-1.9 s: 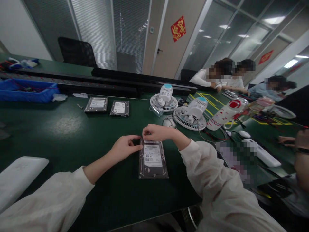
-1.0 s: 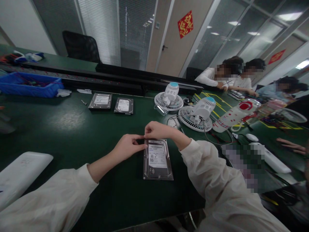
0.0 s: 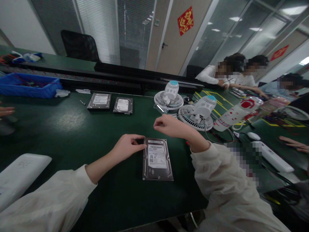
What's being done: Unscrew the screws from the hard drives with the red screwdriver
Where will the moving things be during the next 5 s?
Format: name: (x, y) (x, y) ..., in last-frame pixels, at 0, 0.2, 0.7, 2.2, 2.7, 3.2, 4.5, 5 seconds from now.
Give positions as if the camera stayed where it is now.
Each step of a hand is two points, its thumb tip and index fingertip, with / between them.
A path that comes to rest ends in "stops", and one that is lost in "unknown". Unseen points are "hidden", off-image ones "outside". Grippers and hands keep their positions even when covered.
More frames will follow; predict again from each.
red and black screwdriver: hidden (190, 143) (196, 148) (166, 107) (160, 110) (158, 111) (156, 113) (153, 114)
right hand: (155, 128)/(155, 130) (178, 134)/(187, 131) (197, 155)/(202, 155) (161, 98)/(174, 82) (153, 108)/(165, 86) (150, 111)/(160, 89) (150, 111)/(159, 90) (157, 106)/(152, 88)

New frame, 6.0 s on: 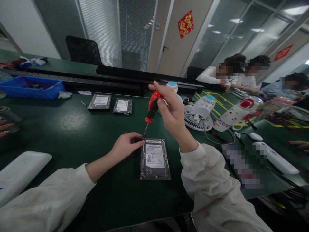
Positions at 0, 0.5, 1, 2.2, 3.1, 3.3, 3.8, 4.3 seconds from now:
right hand: (159, 101)/(150, 86) (152, 104)/(150, 86) (154, 103)/(147, 85) (155, 103)/(147, 88) (152, 105)/(146, 86) stops

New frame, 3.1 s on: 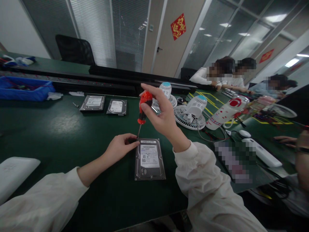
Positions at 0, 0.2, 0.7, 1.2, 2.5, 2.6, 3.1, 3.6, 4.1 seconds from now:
right hand: (144, 105)/(138, 87) (147, 104)/(136, 87) (145, 104)/(138, 90) (145, 105)/(136, 89) (145, 106)/(138, 92) (148, 105)/(137, 90) (151, 103)/(137, 84) (146, 104)/(139, 93) (143, 104)/(142, 93)

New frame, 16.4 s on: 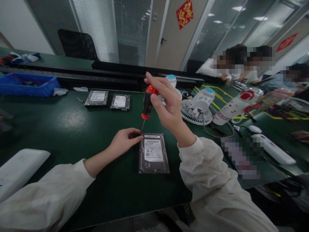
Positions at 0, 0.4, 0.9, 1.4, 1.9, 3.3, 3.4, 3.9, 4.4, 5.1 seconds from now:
right hand: (152, 97)/(141, 78) (156, 96)/(142, 78) (151, 97)/(140, 78) (146, 98)/(143, 84) (155, 95)/(143, 81) (152, 97)/(143, 85) (149, 98)/(145, 87) (149, 97)/(142, 84) (152, 98)/(140, 79) (154, 97)/(141, 79)

